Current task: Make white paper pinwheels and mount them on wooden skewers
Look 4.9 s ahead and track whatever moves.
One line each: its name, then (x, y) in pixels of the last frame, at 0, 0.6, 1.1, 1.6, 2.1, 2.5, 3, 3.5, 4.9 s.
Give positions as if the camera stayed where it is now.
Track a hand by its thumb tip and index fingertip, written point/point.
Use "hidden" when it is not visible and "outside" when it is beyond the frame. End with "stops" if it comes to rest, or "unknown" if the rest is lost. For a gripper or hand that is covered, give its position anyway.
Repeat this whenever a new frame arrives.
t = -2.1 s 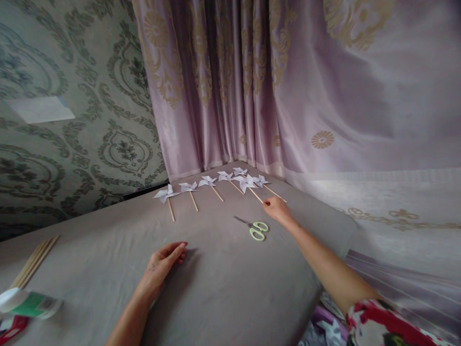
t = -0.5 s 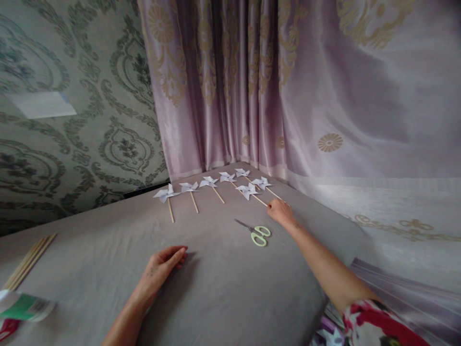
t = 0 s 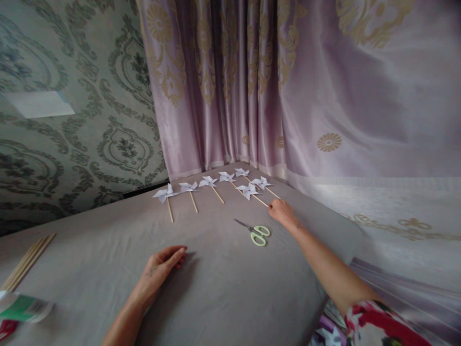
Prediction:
right hand: (271, 207)/(270, 209) (271, 208)/(270, 209) (268, 204)/(266, 206) (267, 203)/(265, 204) (267, 202)/(265, 203) (265, 202)/(264, 203) (283, 200)/(284, 202) (284, 200)/(284, 202) (266, 203)/(266, 205)

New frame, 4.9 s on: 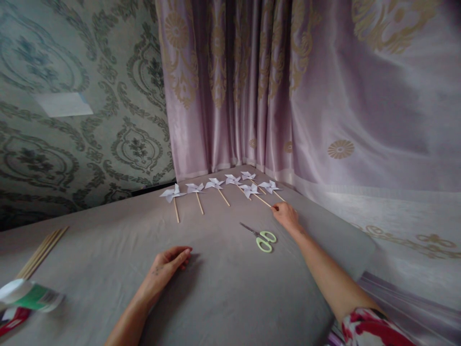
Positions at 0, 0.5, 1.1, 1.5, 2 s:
left hand: (193, 250)/(194, 251) (193, 250)/(194, 250) (192, 249)/(194, 250) (192, 252)/(194, 256) (196, 261)/(195, 267)
right hand: (273, 208)/(273, 210) (274, 208)/(273, 209) (275, 208)/(275, 209) (264, 211)/(262, 213) (216, 255)/(225, 262)

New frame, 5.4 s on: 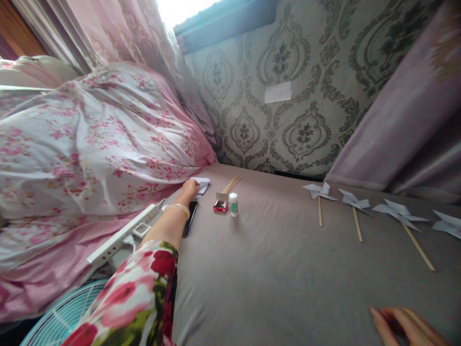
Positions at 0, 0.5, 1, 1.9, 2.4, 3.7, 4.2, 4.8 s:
white paper square: hidden hidden (186, 164) (315, 261) (368, 282) (366, 268) (337, 245) (336, 245)
left hand: (201, 186)/(198, 184) (201, 184)/(198, 185) (181, 167)/(181, 171) (296, 251)/(282, 258) (353, 265)/(331, 272) (364, 283)/(344, 282) (343, 264)/(326, 262) (342, 263)/(325, 261)

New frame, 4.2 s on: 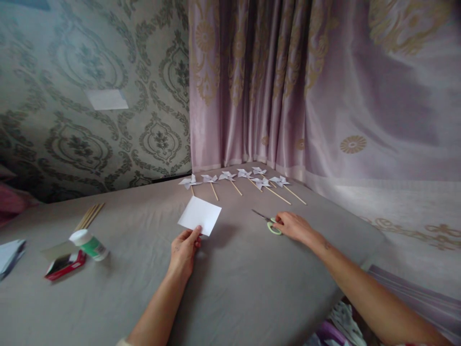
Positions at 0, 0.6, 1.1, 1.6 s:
white paper square: (200, 216) (199, 217) (179, 211) (175, 206)
scissors with pale green handles: (271, 223) (270, 221) (228, 224) (220, 233)
left hand: (204, 226)/(201, 233) (204, 226)/(200, 233) (187, 223)/(185, 227) (185, 217)/(184, 225)
right hand: (275, 224)/(276, 224) (275, 227)/(281, 230) (225, 236)/(225, 236) (208, 237)/(216, 248)

